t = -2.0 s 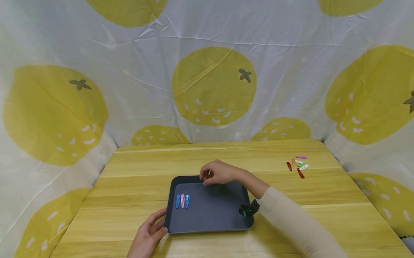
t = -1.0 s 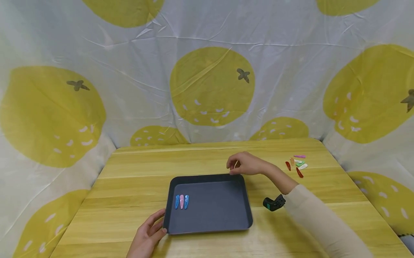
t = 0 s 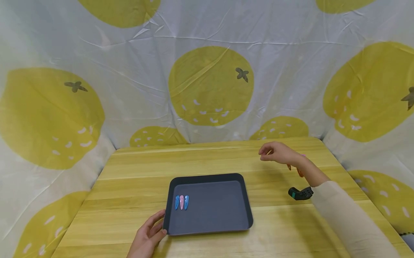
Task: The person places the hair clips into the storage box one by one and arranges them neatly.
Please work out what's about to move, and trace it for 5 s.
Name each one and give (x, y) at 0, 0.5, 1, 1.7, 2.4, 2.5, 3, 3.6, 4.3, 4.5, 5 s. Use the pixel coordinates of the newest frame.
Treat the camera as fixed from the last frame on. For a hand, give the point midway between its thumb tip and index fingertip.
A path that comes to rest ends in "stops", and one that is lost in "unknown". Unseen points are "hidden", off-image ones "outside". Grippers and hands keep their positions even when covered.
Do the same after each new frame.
white hair clip: (303, 166) (303, 166) (303, 166) (304, 166) (305, 163) (304, 161) (291, 160) (272, 161) (244, 164) (236, 165) (217, 170)
right hand: (256, 157) (281, 155) unknown

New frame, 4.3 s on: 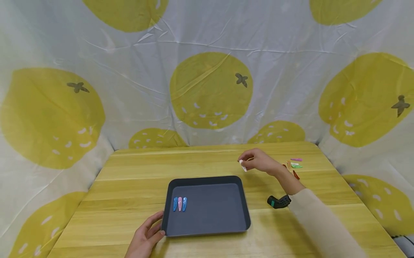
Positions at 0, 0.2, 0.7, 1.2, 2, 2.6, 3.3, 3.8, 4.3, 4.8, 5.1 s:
white hair clip: (243, 166) (235, 166) (217, 172) (202, 184) (190, 199) (190, 202) stops
right hand: (236, 163) (228, 164) (209, 170) (195, 183) (185, 198) (185, 200) (186, 201) (186, 200) (194, 192) (208, 182) (218, 177)

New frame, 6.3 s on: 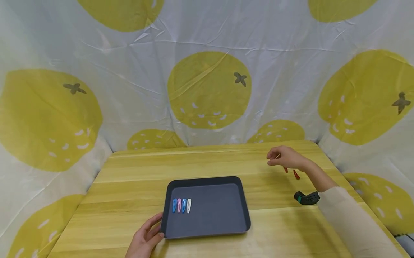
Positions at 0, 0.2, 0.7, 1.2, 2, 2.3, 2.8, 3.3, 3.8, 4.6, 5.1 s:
red hair clip: (296, 175) (296, 175) (296, 175) (297, 173) (295, 169) (290, 167) (281, 164) (271, 166) (255, 169) (228, 173) (209, 187)
right hand: (264, 162) (273, 161) (290, 167) (293, 175) (292, 171) (287, 167) (277, 166) (268, 167) (252, 170) (223, 175) (204, 188)

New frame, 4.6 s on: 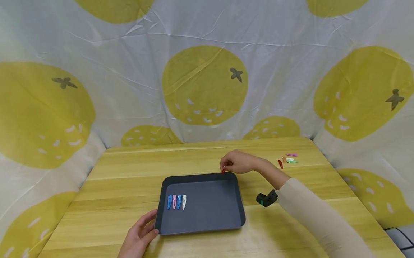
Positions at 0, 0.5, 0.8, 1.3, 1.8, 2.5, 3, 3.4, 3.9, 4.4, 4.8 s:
red hair clip: (224, 170) (205, 184) (196, 194) (192, 202) stops
right hand: (218, 172) (200, 186) (191, 196) (186, 203) (184, 203) (184, 200) (186, 198) (194, 191) (212, 180) (235, 166) (258, 155)

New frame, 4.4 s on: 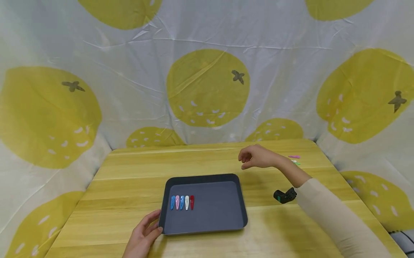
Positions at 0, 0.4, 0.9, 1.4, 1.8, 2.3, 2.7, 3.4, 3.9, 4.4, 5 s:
bright pink hair clip: (294, 156) (294, 156) (294, 156) (294, 156) (295, 157) (296, 156) (297, 156) (294, 153) (286, 152) (274, 153) (261, 156)
right hand: (237, 166) (260, 155) (281, 152) (293, 153) (296, 156) (295, 158) (297, 158) (295, 153) (285, 152) (274, 152) (260, 155)

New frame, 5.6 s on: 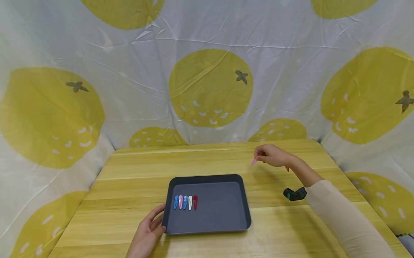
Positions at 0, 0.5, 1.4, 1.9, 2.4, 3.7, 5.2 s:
bright pink hair clip: (254, 162) (242, 164) (213, 178) (201, 196) (201, 203) stops
right hand: (253, 160) (240, 162) (210, 175) (196, 191) (196, 198) (197, 196) (234, 176)

